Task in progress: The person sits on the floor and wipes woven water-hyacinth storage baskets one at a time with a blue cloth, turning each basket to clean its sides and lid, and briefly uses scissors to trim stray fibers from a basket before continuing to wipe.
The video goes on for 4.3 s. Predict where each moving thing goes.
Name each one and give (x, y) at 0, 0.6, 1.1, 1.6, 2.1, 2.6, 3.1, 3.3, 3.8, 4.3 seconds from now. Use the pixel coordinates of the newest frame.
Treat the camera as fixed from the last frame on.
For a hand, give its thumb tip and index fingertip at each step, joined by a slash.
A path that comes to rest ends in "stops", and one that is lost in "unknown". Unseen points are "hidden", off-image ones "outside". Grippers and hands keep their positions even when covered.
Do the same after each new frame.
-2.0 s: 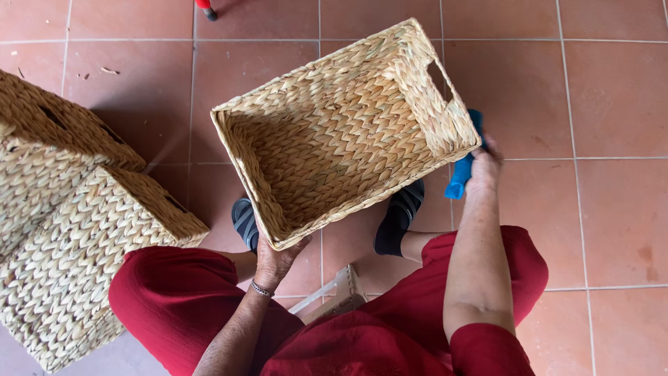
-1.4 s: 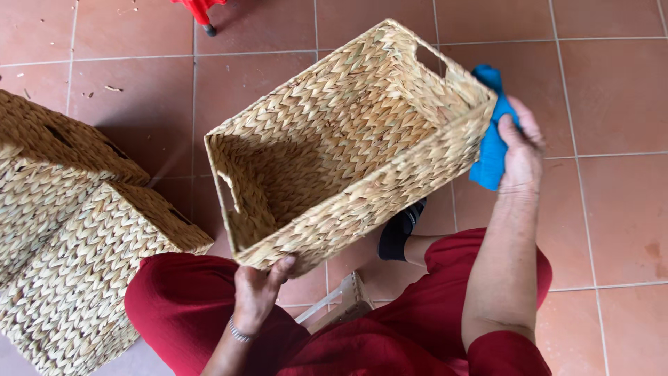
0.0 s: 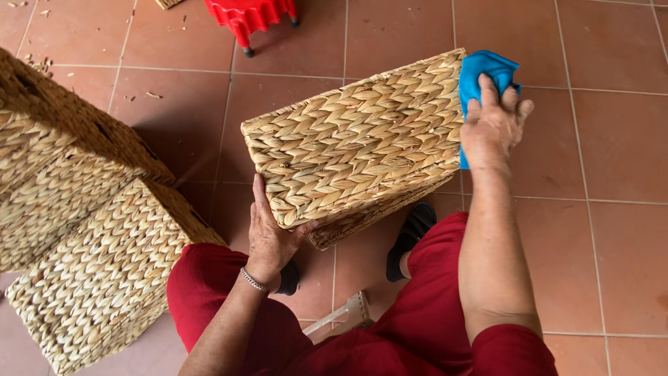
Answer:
blue cloth: (483, 84) (364, 98) (276, 157) (511, 106) (482, 167) (509, 147) (420, 124) (299, 191) (464, 110) (348, 114)
woven water-hyacinth basket: (360, 141) (378, 139) (380, 136) (388, 138) (374, 130) (393, 161) (390, 152) (394, 152) (382, 152) (385, 153)
left hand: (317, 224)/(254, 176) (314, 222)/(249, 177) (302, 222)/(246, 178) (317, 229)/(280, 185) (300, 209)/(277, 181) (276, 196)/(271, 193) (277, 192)/(277, 179) (275, 195)/(282, 178) (274, 193)/(282, 180) (279, 195)/(282, 181)
right hand: (468, 102)/(482, 74) (363, 116)/(378, 122) (301, 195)/(259, 174) (510, 120)/(520, 97) (479, 139)/(479, 125) (508, 131)/(515, 109) (403, 153)/(400, 132) (309, 214)/(289, 203) (443, 135)/(449, 106) (353, 131)/(367, 132)

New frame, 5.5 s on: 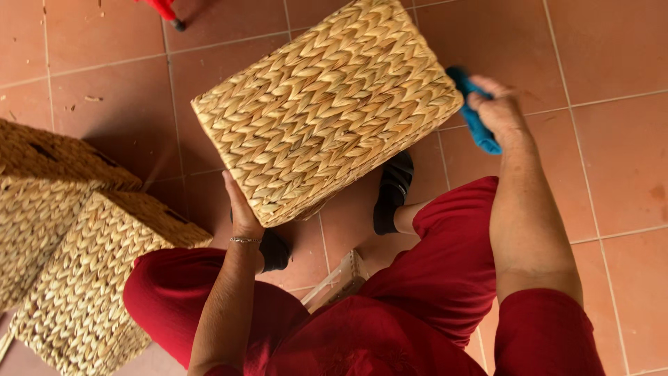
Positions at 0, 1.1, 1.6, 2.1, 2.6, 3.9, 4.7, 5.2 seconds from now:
blue cloth: (474, 113) (454, 97) (486, 77) (528, 66) (490, 38) (364, 40) (290, 74) (287, 81)
woven water-hyacinth basket: (329, 113) (316, 110) (342, 81) outside outside stops
woven water-hyacinth basket: (318, 207) (324, 198) (334, 144) (344, 89) (383, 69) stops
woven water-hyacinth basket: (99, 280) (99, 280) (99, 280) (99, 280) (99, 280) (141, 264) (93, 238) (132, 173)
left hand: (221, 174)/(244, 162) (217, 194)/(226, 192) (274, 164)/(299, 161) (342, 73)/(346, 84) (303, 145)/(304, 134) (130, 329)/(120, 351) (93, 261)/(48, 287) (132, 194)/(123, 189)
right hand: (470, 92)/(472, 74) (455, 75)/(454, 60) (493, 63)/(499, 45) (540, 62)/(550, 40) (504, 35)/(517, 8) (361, 42)/(361, 15) (279, 76)/(274, 41) (277, 79)/(278, 44)

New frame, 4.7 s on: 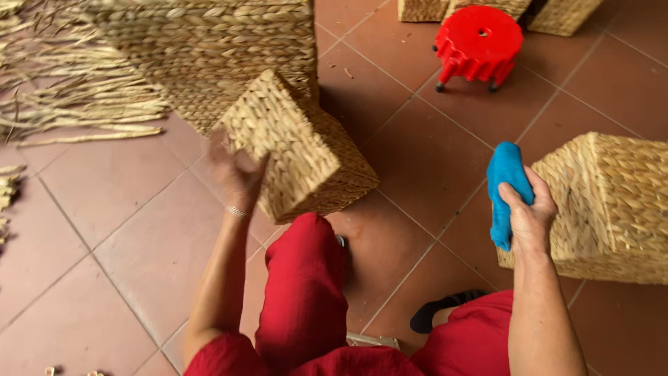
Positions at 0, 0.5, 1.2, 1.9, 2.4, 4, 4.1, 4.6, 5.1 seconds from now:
blue cloth: (506, 191) (499, 193) (442, 202) (467, 154) (408, 232) (445, 172) (481, 148) (405, 239) (425, 223)
woven water-hyacinth basket: (292, 148) (343, 136) (430, 219) (440, 230) (442, 215) (446, 230) (443, 226) (448, 215) (441, 218)
left hand: (270, 157)/(238, 143) (321, 144)/(319, 136) (374, 191)/(381, 188) (387, 208)/(399, 212) (375, 210)/(388, 223) (382, 223)/(391, 230) (384, 225)/(395, 228) (376, 217)/(388, 232) (370, 217)/(382, 224)
right hand: (499, 186)/(519, 165) (497, 186)/(519, 169) (426, 226)/(438, 201) (463, 165)/(470, 136) (424, 253)/(409, 228) (456, 191)/(469, 189) (468, 157)/(483, 131) (421, 264)/(407, 241) (428, 258)/(423, 225)

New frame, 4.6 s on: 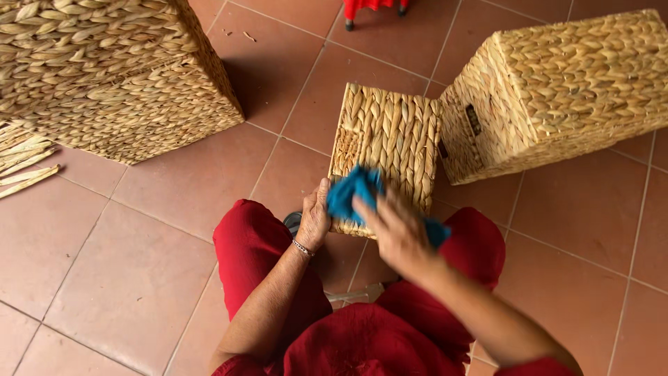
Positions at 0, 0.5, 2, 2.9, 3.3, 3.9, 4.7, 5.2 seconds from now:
blue cloth: (355, 195) (370, 173) (342, 191) (345, 201) (386, 92) (410, 87) (414, 105) (407, 147)
woven water-hyacinth basket: (386, 159) (380, 164) (377, 162) (362, 161) (372, 174) (379, 167) (370, 177) (351, 215)
left hand: (324, 183)/(342, 192) (318, 184)/(334, 187) (306, 180)/(332, 194) (310, 176)/(326, 190) (316, 184)/(327, 202) (320, 183)/(336, 184) (314, 196)/(328, 198) (311, 119)/(302, 147)
right hand: (377, 213)/(357, 197) (383, 205)/(367, 176) (356, 224)/(340, 199) (362, 225)/(344, 207) (385, 125)/(382, 89) (413, 112)/(412, 77) (408, 112)/(424, 84) (404, 153)/(416, 126)

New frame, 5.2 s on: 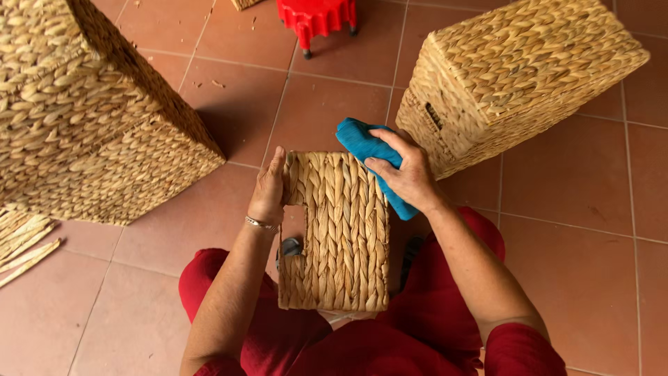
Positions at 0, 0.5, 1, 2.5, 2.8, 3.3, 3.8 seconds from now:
blue cloth: (369, 155) (374, 206) (337, 231) (327, 183) (353, 103) (331, 239) (331, 190)
woven water-hyacinth basket: (334, 230) (344, 162) (350, 173) (356, 183) (355, 187) (349, 179) (342, 189)
left hand: (279, 147)/(279, 175) (309, 209)/(321, 218) (307, 220)/(316, 225) (310, 231)/(319, 254) (311, 231)/(322, 251) (304, 227)/(315, 237) (299, 212)/(310, 219)
right hand: (368, 161)/(373, 133) (374, 218)/(378, 194) (341, 257)/(328, 230) (339, 192)/(321, 180) (346, 118)/(340, 99) (356, 244)/(331, 236) (340, 206)/(330, 195)

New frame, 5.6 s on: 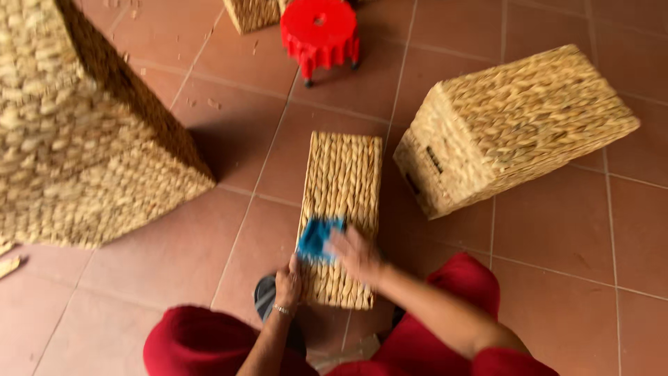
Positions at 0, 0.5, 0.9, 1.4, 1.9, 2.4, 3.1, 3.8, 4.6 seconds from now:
blue cloth: (319, 239) (324, 244) (362, 182) (364, 275) (369, 152) (357, 262) (340, 146) (363, 195) (361, 182)
right hand: (335, 246)/(336, 230) (340, 259)/(321, 247) (365, 201)/(355, 185) (360, 300)/(363, 270) (349, 159)/(372, 132) (342, 284)/(350, 255) (331, 159)/(334, 133) (359, 209)/(367, 184) (348, 193)/(371, 169)

